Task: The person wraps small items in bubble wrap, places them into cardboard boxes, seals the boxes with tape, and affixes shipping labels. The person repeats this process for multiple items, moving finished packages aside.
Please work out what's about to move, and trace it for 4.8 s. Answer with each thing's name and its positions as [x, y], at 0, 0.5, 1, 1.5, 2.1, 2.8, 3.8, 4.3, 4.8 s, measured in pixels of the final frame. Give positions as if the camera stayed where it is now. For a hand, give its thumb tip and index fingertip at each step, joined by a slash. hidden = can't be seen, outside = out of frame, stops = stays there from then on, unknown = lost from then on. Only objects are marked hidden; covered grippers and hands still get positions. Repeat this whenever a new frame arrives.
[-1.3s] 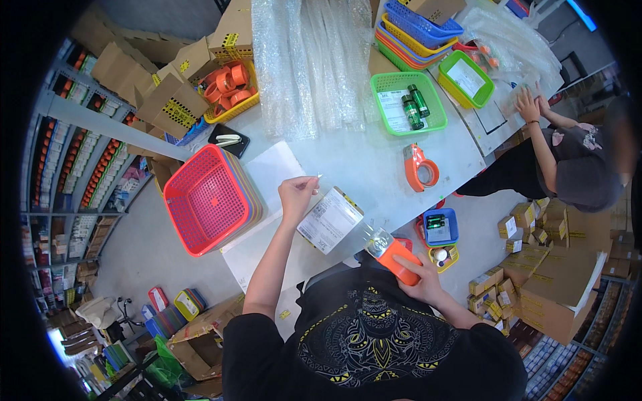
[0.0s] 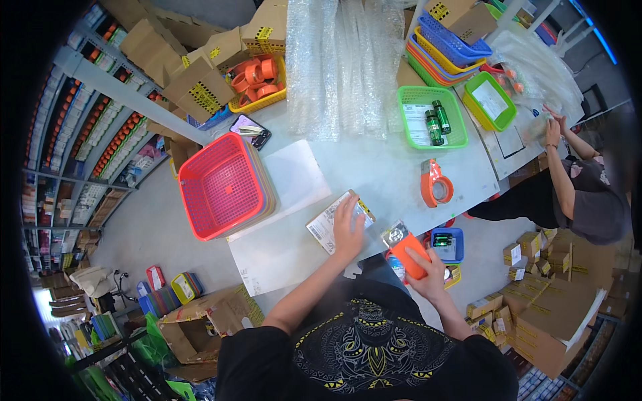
small cardboard box with white shipping label: [339, 222] [339, 222] [339, 222] [339, 222] [339, 222] [339, 222] [339, 222] [339, 222] [381, 250]
orange tape dispenser: [408, 252] [381, 270] [377, 264] [379, 264] [391, 259] [366, 283] [355, 260] [387, 194] [387, 194]
left hand: [370, 218]/[364, 201] [357, 241]/[364, 246] [319, 191]/[319, 192] [357, 226]/[364, 199] [353, 222]/[351, 204] [314, 220]/[315, 221] [339, 247]/[352, 212] [311, 213]/[295, 191] [320, 235]/[344, 229]
right hand: [406, 274]/[405, 252] [386, 291]/[384, 275] [380, 286]/[377, 263] [381, 286]/[378, 264] [390, 279]/[389, 257] [365, 305]/[365, 280] [360, 278]/[356, 258] [351, 210]/[365, 190] [384, 268]/[395, 231]

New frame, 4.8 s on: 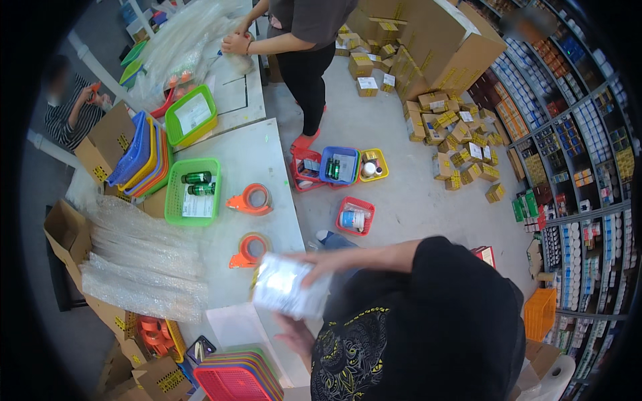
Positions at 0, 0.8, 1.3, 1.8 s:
left hand: [275, 332]/[277, 305] [311, 325]/[302, 322] [328, 338]/[325, 339] [310, 335]/[306, 338]
right hand: [310, 284]/[284, 259] [204, 308]/[199, 309] [202, 328]/[194, 325] [205, 330]/[199, 324]

